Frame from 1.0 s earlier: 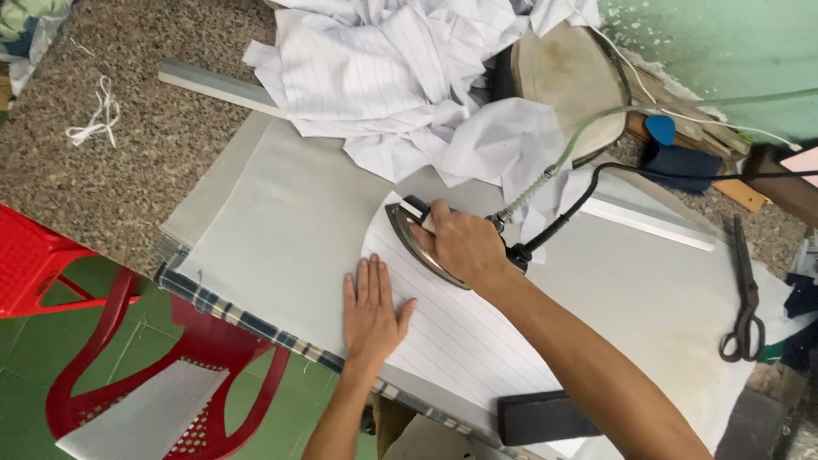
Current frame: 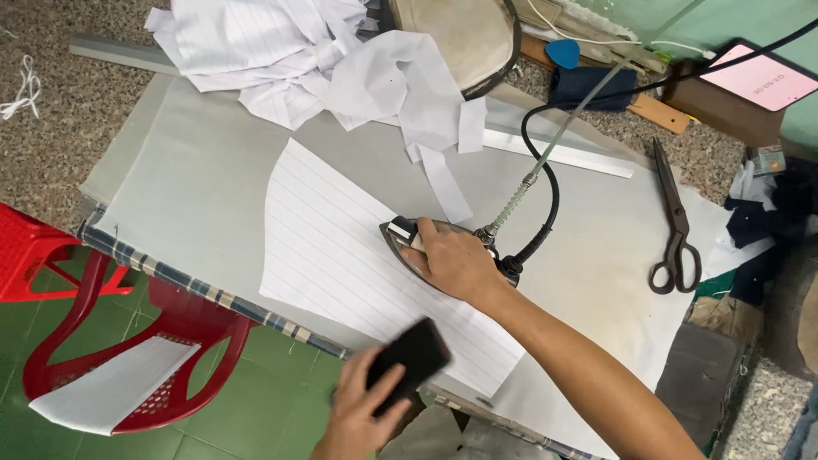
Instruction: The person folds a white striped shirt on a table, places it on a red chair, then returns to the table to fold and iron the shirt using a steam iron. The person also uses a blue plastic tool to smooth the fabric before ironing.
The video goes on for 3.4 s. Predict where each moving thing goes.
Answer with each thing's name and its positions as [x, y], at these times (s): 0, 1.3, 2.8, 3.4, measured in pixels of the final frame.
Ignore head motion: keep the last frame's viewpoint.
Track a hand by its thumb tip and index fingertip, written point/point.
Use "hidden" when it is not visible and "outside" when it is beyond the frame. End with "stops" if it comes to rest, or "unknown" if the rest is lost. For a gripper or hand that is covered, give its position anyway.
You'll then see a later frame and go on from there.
steam iron: [441, 256] [606, 371] [614, 364] [620, 364]
black rectangular block: [408, 363] [359, 242] [457, 170] [457, 170]
left hand: [409, 396]/[400, 367] [368, 265]/[356, 240] [487, 356]/[483, 345] [347, 276]/[340, 262]
right hand: [404, 251]/[425, 239] [598, 361]/[621, 365] [601, 347]/[632, 348] [541, 377]/[566, 360]

